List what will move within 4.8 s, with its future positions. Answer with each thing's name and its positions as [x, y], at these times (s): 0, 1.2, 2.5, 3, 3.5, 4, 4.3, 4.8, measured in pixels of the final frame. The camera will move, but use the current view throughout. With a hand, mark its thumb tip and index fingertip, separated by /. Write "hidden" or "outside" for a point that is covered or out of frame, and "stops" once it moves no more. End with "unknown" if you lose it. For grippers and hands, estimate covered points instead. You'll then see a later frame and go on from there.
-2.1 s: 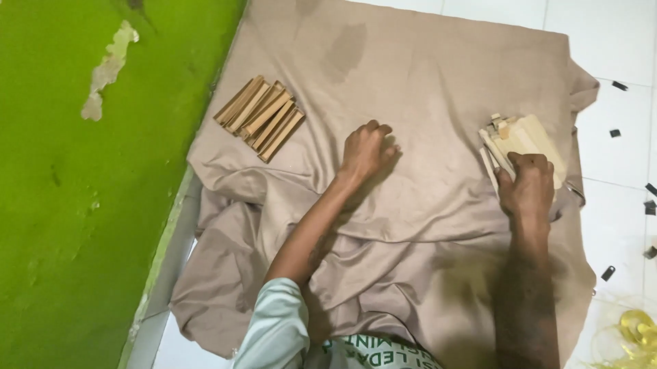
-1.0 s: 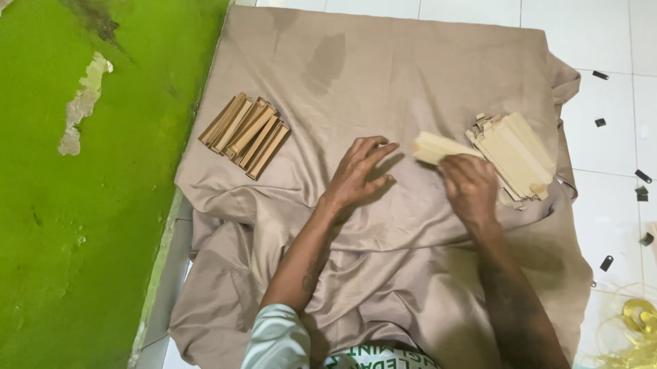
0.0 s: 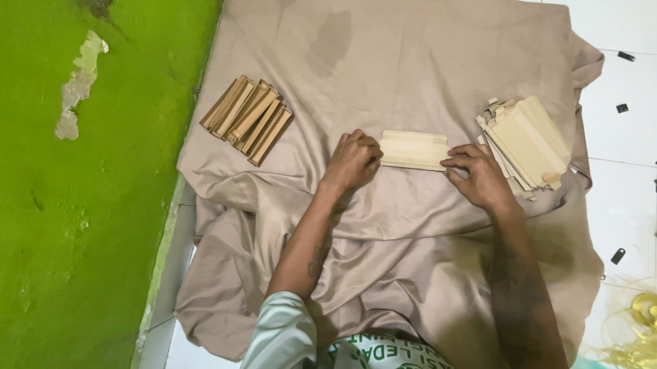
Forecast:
left hand: [379, 161]/[378, 162] [395, 163]/[392, 163] [409, 162]/[387, 140] [402, 167]/[404, 157] [391, 158]/[391, 159] [400, 177]/[401, 169] [384, 187]/[380, 181] [387, 165]/[387, 160]
right hand: [447, 175]/[442, 165] [438, 165]/[432, 159] [411, 207]/[405, 191] [436, 171]/[434, 166] [432, 166]/[432, 162] [417, 177]/[409, 166] [434, 181]/[430, 170] [431, 167]/[428, 159]

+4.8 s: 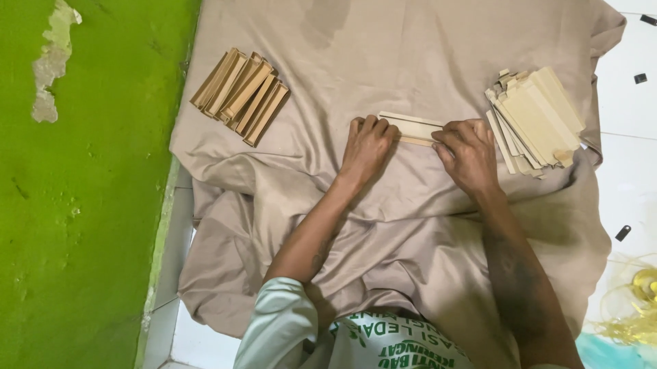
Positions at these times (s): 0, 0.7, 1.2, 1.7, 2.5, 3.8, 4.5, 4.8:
cream and brown cardboard box blank: [413, 130] [410, 129] [410, 128] [407, 133] [411, 132] [411, 144] stops
left hand: [391, 144]/[391, 138] [379, 137]/[384, 143] [382, 142]/[382, 142] [379, 136]/[369, 124] [382, 135]/[366, 114] [394, 148]/[386, 148] [379, 144]/[371, 137] [398, 144]/[380, 125]
right hand: [437, 146]/[435, 136] [437, 147]/[435, 135] [438, 138]/[439, 139] [433, 141]/[452, 126] [435, 140]/[442, 117] [428, 149]/[442, 148] [433, 144]/[453, 137] [420, 144]/[452, 127]

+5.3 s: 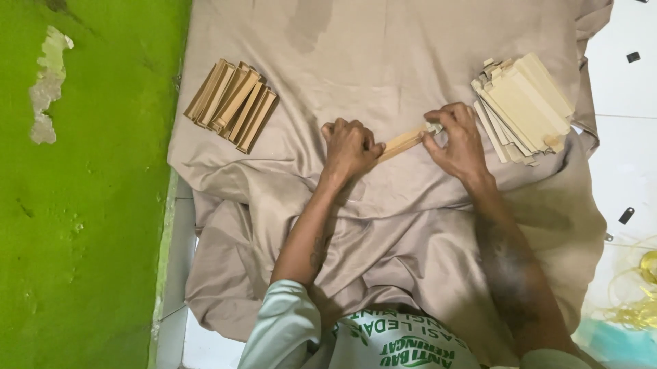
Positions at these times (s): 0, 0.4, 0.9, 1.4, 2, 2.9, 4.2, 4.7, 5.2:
cream and brown cardboard box blank: [398, 145] [391, 129] [392, 132] [391, 132] [391, 131] [395, 156] [397, 161] [396, 164] [394, 138]
left hand: [381, 149]/[371, 153] [379, 152]/[377, 143] [375, 170]/[390, 140] [378, 172]/[394, 132] [379, 170]/[377, 151] [390, 146]/[392, 134] [394, 155]/[393, 130] [396, 153]/[400, 128] [387, 128]/[382, 112]
right hand: [426, 136]/[427, 118] [390, 168]/[388, 139] [397, 172]/[398, 141] [403, 172]/[392, 148] [402, 166]/[403, 152] [397, 152]/[391, 136] [403, 152]/[412, 113] [406, 152]/[400, 136] [393, 184]/[393, 149]

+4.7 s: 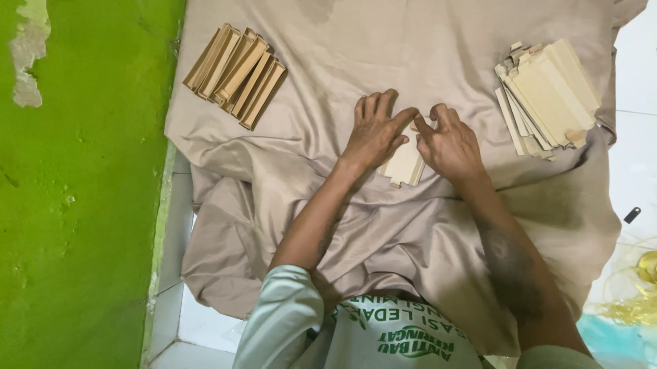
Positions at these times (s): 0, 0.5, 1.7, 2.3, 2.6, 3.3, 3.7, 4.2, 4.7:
cream and brown cardboard box blank: [408, 151] [408, 122] [408, 122] [424, 124] [424, 127] [424, 125] [425, 123] [425, 119] [421, 124]
left hand: [408, 138]/[416, 112] [400, 111]/[397, 94] [409, 151]/[401, 117] [401, 124]/[401, 109] [385, 119]/[387, 121] [395, 126]/[399, 118] [397, 138]/[396, 129] [395, 125]/[390, 114] [404, 128]/[400, 125]
right hand: [419, 138]/[414, 120] [404, 172]/[407, 135] [421, 143]/[414, 131] [450, 147]/[453, 142] [464, 139]/[459, 138] [454, 141]/[452, 128] [451, 150]/[451, 137] [450, 132]/[465, 121] [440, 137]/[440, 131]

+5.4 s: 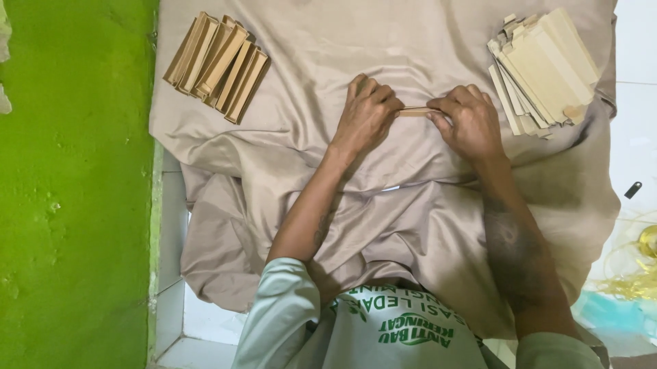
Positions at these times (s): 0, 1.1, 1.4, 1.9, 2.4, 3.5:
cream and brown cardboard box blank: [412, 112] [414, 112] [412, 112] [409, 113] [410, 118] [397, 120]
left hand: [399, 113]/[398, 110] [425, 121]/[431, 105] [425, 122]/[431, 107] [423, 122]/[430, 108] [424, 125]/[434, 111] [389, 128]/[403, 104]
right hand: [429, 115]/[431, 108] [450, 115]/[453, 104] [453, 113]/[458, 103] [446, 110]/[453, 92] [440, 120]/[446, 108] [440, 122]/[434, 108]

